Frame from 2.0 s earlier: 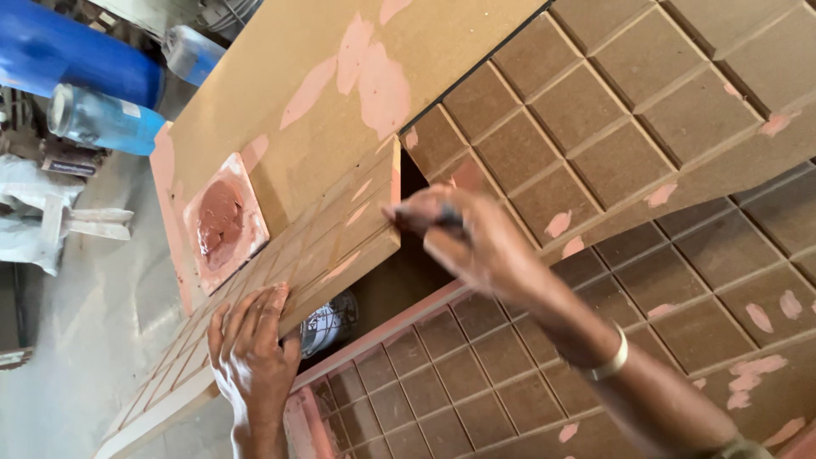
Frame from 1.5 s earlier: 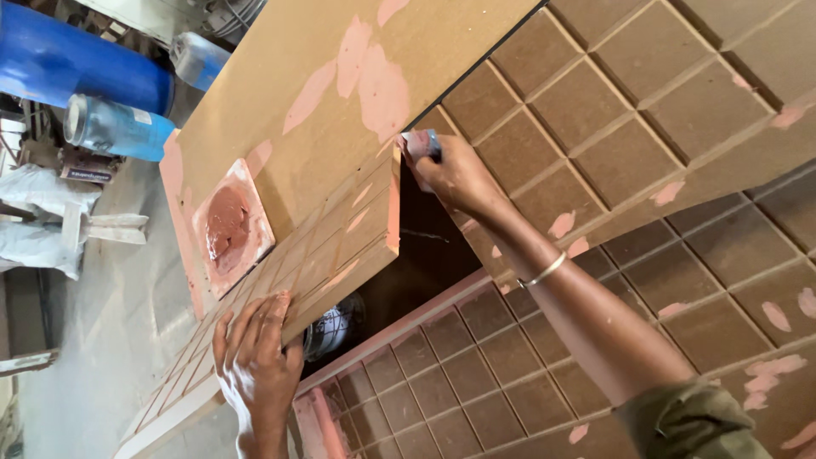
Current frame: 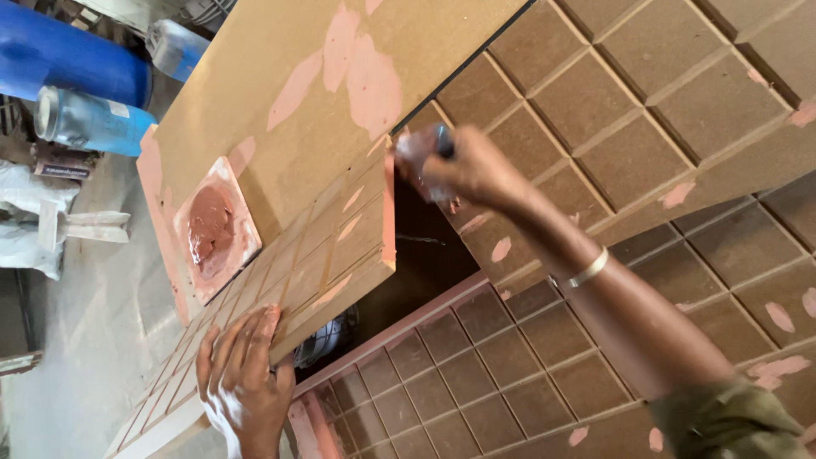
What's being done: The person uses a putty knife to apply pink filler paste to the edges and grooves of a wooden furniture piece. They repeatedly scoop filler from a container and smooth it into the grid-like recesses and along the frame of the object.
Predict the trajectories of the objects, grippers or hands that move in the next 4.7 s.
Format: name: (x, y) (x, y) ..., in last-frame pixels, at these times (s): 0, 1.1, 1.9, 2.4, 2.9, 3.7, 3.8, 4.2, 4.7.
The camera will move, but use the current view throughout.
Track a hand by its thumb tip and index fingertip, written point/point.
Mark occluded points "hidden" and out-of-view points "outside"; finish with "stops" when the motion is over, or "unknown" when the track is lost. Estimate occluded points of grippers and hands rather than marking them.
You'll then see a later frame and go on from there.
putty knife with dark grip: (423, 153) (400, 123) (456, 197) (426, 164) (443, 199) (368, 293) (314, 299) (206, 245) (198, 246)
hinged grid-grooved wooden lid: (274, 288) (276, 288) (271, 282) (276, 287) (275, 302) (297, 330) stops
left hand: (277, 352)/(274, 308) (279, 351)/(273, 307) (274, 354)/(272, 305) (278, 351)/(276, 305) (298, 352)/(294, 308) (412, 342)/(407, 312) (411, 353)/(396, 321) (257, 364)/(228, 347) (248, 368)/(232, 345)
right hand: (421, 166)/(411, 169) (389, 117)/(395, 137) (450, 214)/(433, 208) (425, 166)/(425, 163) (452, 213)/(455, 207) (364, 298)/(360, 279) (311, 301)/(311, 287) (219, 252)/(212, 246) (199, 248)/(203, 239)

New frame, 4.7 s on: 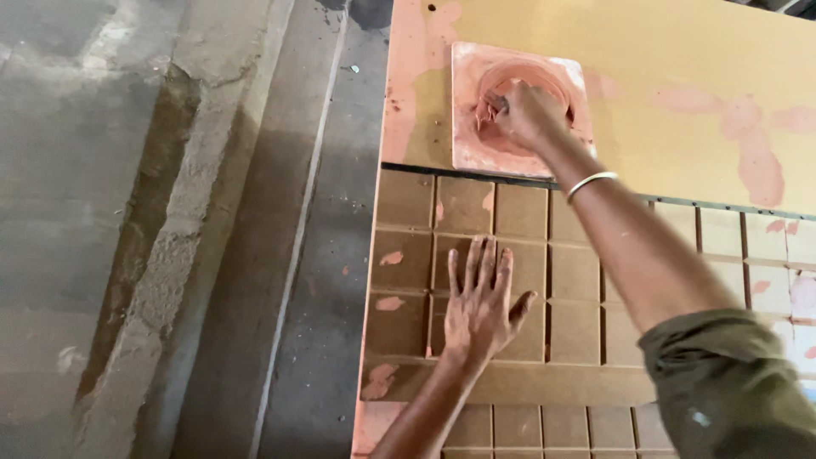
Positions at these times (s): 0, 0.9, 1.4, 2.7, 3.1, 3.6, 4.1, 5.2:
putty knife with dark grip: (495, 112) (516, 118) (738, 458) outside outside outside (335, 394) (337, 360)
left hand: (532, 293)/(503, 250) (515, 290)/(503, 257) outside outside outside outside (314, 368)/(332, 365) (317, 338)/(336, 333)
right hand: (503, 116)/(511, 113) (515, 128)/(514, 135) outside/(706, 427) outside outside outside (391, 228)/(382, 198) (409, 213)/(390, 199)

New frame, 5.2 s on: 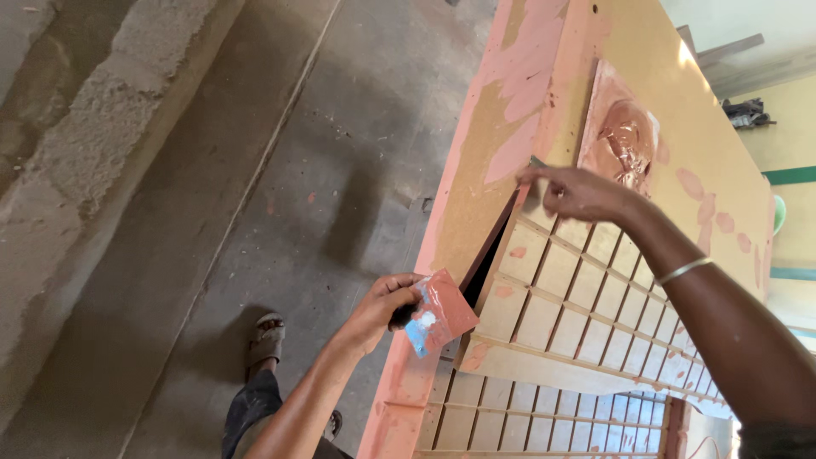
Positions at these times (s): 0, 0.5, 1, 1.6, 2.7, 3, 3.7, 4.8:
putty knife with dark grip: (436, 314) (428, 315) (418, 317) (424, 337) (381, 368) (389, 420) (463, 404) (580, 368)
left hand: (418, 288)/(434, 288) (410, 290)/(428, 286) (398, 293)/(414, 290) (405, 309)/(421, 309) (361, 348)/(378, 340) (375, 382)/(389, 380) (440, 388)/(445, 393) (554, 344)/(554, 352)
right hand: (547, 206)/(516, 180) (577, 223)/(527, 199) (535, 269)/(498, 233) (537, 265)/(509, 222) (497, 388)/(461, 339) (470, 431)/(446, 377) outside/(468, 440) (459, 188)/(518, 190)

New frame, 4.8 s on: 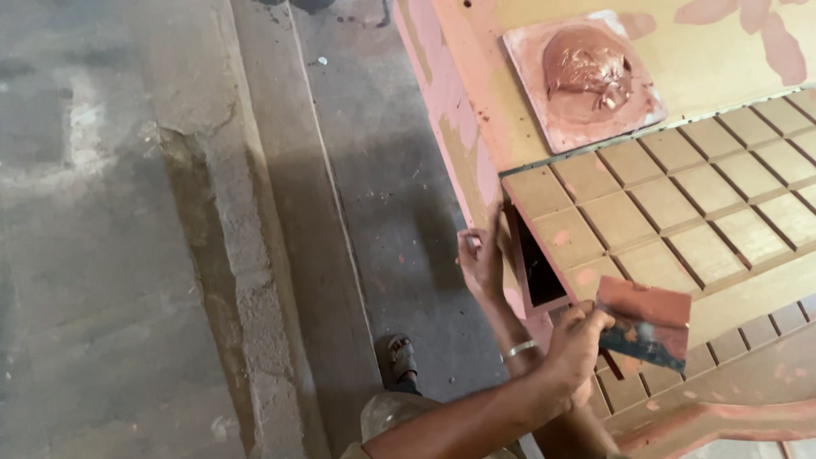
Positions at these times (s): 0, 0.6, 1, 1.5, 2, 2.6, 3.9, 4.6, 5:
putty knife with dark grip: (641, 324) (609, 331) (569, 345) outside outside (703, 450) (710, 447) (712, 431) (720, 432)
left hand: (607, 316)/(612, 322) (583, 318)/(590, 327) (549, 336)/(554, 338) outside outside (678, 434)/(682, 427) (682, 444)/(690, 440) (682, 428)/(689, 422) (694, 427)/(702, 422)
right hand: (462, 237)/(506, 204) (493, 356)/(488, 332) (633, 427)/(631, 402) outside outside (776, 428)/(724, 414) (593, 314)/(555, 339) (609, 318)/(573, 346) (679, 293)/(648, 314)

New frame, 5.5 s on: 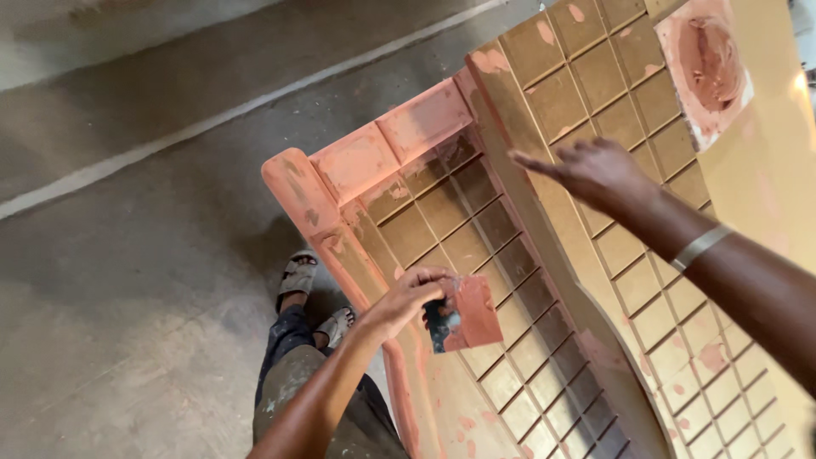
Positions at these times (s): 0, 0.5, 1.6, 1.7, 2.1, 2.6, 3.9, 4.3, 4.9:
putty knife with dark grip: (463, 315) (493, 348) (564, 383) (559, 378) (529, 335) (489, 327) (519, 336) (467, 289) (464, 260)
left hand: (448, 286)/(457, 292) (479, 316)/(490, 316) (570, 357)/(577, 361) (565, 351)/(571, 354) (538, 309)/(542, 314) (500, 300)/(502, 302) (529, 308)/(533, 312) (478, 263)/(485, 269) (473, 228)/(483, 243)
right hand: (578, 170)/(518, 158) (559, 316)/(543, 273) (609, 376)/(612, 368) (608, 360)/(611, 357) (605, 334)/(587, 334) (573, 304)/(574, 308) (638, 352)/(601, 357) (577, 264)/(552, 282) (574, 286)/(540, 280)

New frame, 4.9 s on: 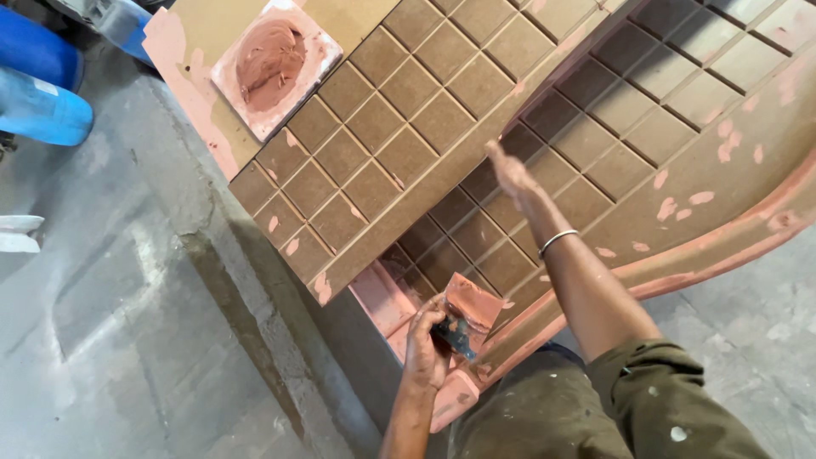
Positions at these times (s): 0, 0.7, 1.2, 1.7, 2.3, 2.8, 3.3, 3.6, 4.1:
putty knife with dark grip: (467, 316) (415, 364) (386, 394) (544, 413) outside outside outside outside (756, 23)
left hand: (440, 316)/(452, 296) (390, 362)/(400, 346) (359, 389)/(375, 369) (517, 391)/(541, 374) (812, 306)/outside outside outside (771, 29)/(763, 19) (733, 51)/(727, 39)
right hand: (492, 142)/(496, 157) (428, 180)/(469, 181) (416, 289)/(419, 275) outside/(601, 436) outside outside outside outside outside

